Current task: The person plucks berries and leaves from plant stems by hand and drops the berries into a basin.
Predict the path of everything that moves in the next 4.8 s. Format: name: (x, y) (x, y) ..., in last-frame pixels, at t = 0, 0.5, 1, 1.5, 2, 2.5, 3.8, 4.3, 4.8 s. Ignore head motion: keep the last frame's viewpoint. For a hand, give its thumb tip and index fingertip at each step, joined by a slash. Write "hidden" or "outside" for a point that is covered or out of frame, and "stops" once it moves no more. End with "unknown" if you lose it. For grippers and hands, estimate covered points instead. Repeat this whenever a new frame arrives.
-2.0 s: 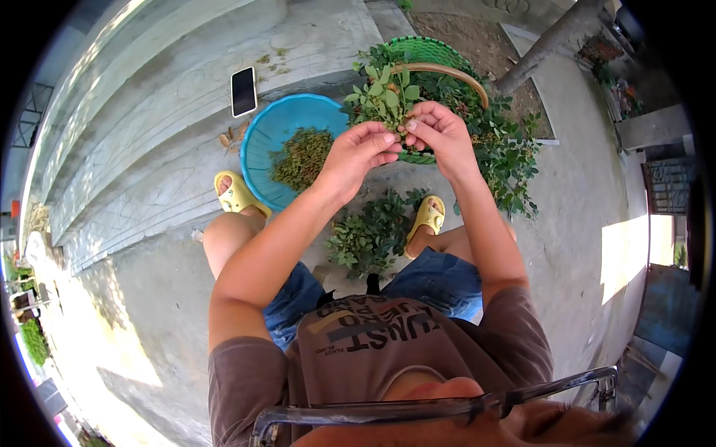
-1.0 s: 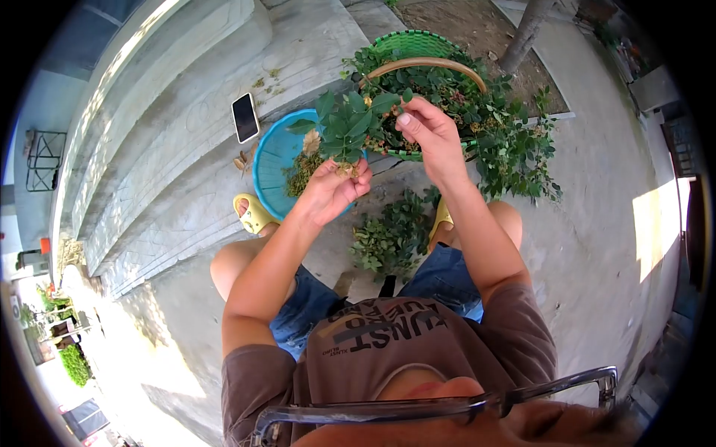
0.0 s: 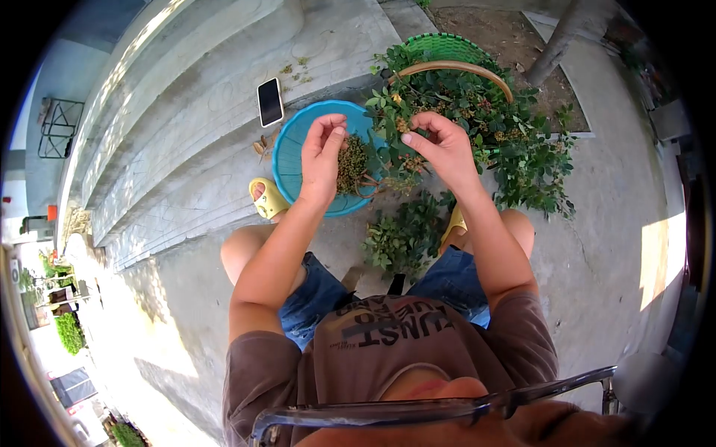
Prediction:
leafy branch with berry clusters: (398, 143) (385, 164) (391, 168) (390, 170) (390, 174) (391, 157) (400, 147) (401, 149) (396, 144)
left hand: (344, 133)/(346, 123) (384, 147)/(378, 138) (387, 149)/(381, 145) (380, 150)/(380, 147) (374, 151)/(376, 147) (337, 136)/(328, 118) (385, 168)/(387, 159) (385, 171)/(386, 164) (372, 156)/(374, 154)
right hand: (405, 138)/(411, 128) (387, 149)/(394, 143) (388, 154)/(397, 149) (389, 157)/(396, 153) (386, 161)/(391, 155) (403, 142)/(400, 132) (414, 127)/(411, 126) (412, 131)/(410, 127) (416, 139)/(419, 132)

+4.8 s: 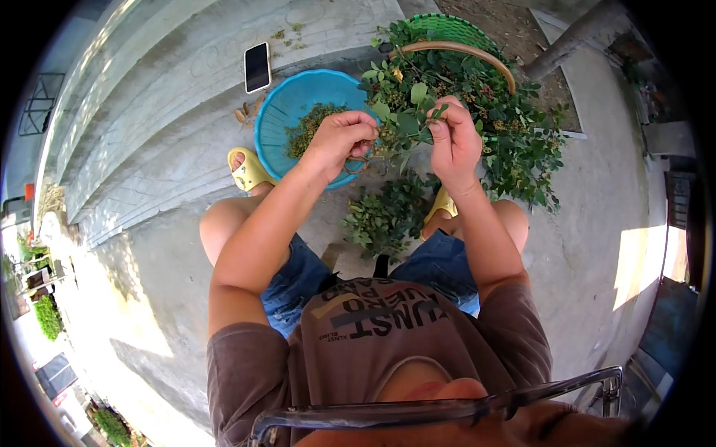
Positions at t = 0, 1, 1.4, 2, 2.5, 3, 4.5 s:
leafy branch with berry clusters: (405, 121) (418, 111) (416, 125) (416, 121) (413, 128) (408, 126) (384, 128)
left hand: (374, 130)/(377, 128) (386, 127)/(388, 133) (395, 112)/(392, 109) (410, 134)/(391, 121) (398, 123)/(393, 116) (394, 123)/(390, 114) (375, 117)/(379, 116)
right hand: (430, 117)/(434, 110) (432, 97)/(437, 96) (422, 97)/(429, 99) (422, 98)/(427, 101) (424, 98)/(427, 102) (423, 98)/(424, 103) (397, 133)/(398, 128)

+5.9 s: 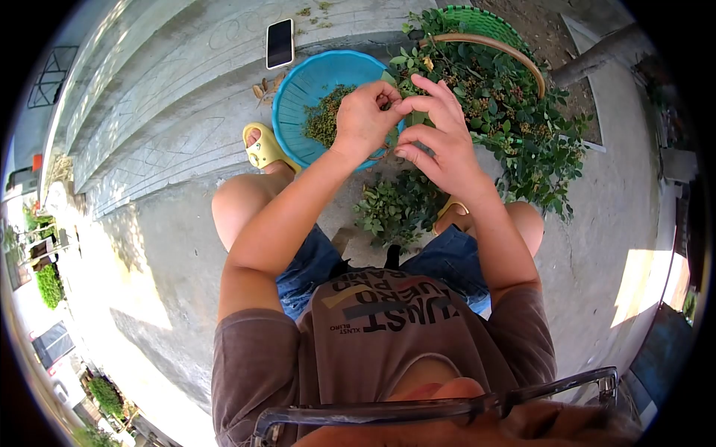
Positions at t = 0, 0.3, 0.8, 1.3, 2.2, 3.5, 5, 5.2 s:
leafy branch with berry clusters: (403, 114) (415, 110) (421, 128) (430, 144) (422, 123) hidden hidden hidden
sprig with broad pale green leaves: hidden hidden hidden hidden hidden (459, 143) (466, 132) (470, 133)
left hand: (401, 108)/(394, 104) (400, 109)/(397, 106) (405, 114)/(407, 107) (408, 142)/(407, 135) (406, 111)/(405, 112) (332, 81)/(336, 73) (432, 143)/(434, 137) (433, 144)/(434, 142)
right hand: (400, 151)/(403, 137) (439, 115)/(446, 100) (444, 104)/(451, 102) (453, 109)/(453, 109) (432, 128)/(435, 109) (475, 96)/(467, 93) (498, 93)/(493, 86) (499, 93)/(493, 86)

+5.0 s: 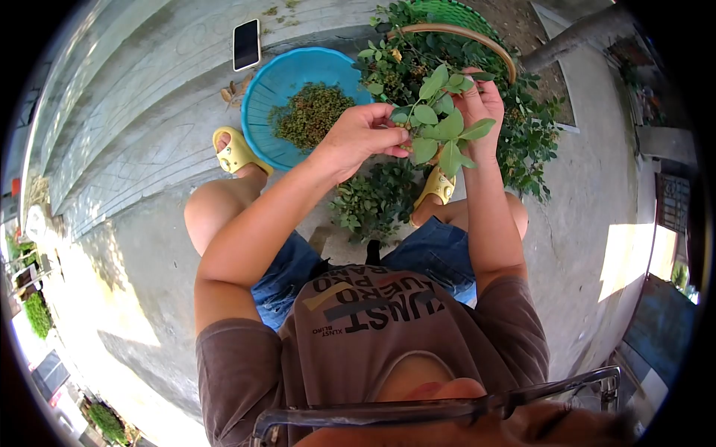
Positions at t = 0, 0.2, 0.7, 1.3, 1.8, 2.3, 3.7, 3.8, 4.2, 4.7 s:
sprig with broad pale green leaves: (439, 118) (442, 120) (426, 114) (405, 121) (410, 107) (393, 118) hidden hidden hidden hidden
slender leafy sprig with berries: hidden hidden hidden hidden hidden hidden (426, 102) (424, 102) (418, 113) (458, 107)
left hand: (405, 132)/(406, 126) (405, 133)/(406, 131) (392, 123)/(392, 123) (376, 108)/(376, 113) (386, 112)/(390, 113) (375, 117)/(377, 115) (394, 124)/(396, 128) (393, 124)/(396, 129) (388, 132)/(388, 127) (376, 117)/(381, 124)
right hand: (469, 78)/(464, 72) (470, 78)/(464, 72) (470, 85)/(473, 75) (441, 118)/(448, 110) (427, 107)/(421, 91) (398, 122)/(394, 113) (463, 85)/(462, 81) (462, 86)/(462, 81) (456, 88)/(459, 83) (488, 81)/(486, 77)

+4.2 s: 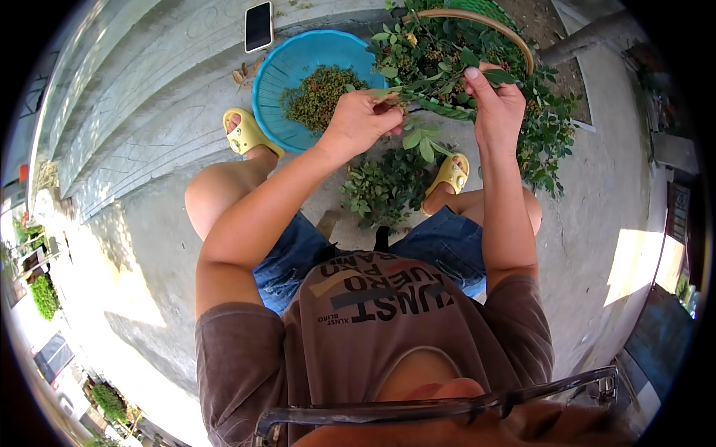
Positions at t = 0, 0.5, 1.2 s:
slender leafy sprig with berries: (432, 96) (474, 92) hidden
left hand: (400, 114)/(400, 110) (387, 98)/(393, 105) (388, 92)/(390, 89)
right hand: (472, 72)/(474, 67) (505, 67)/(503, 63) (440, 111)/(437, 106)

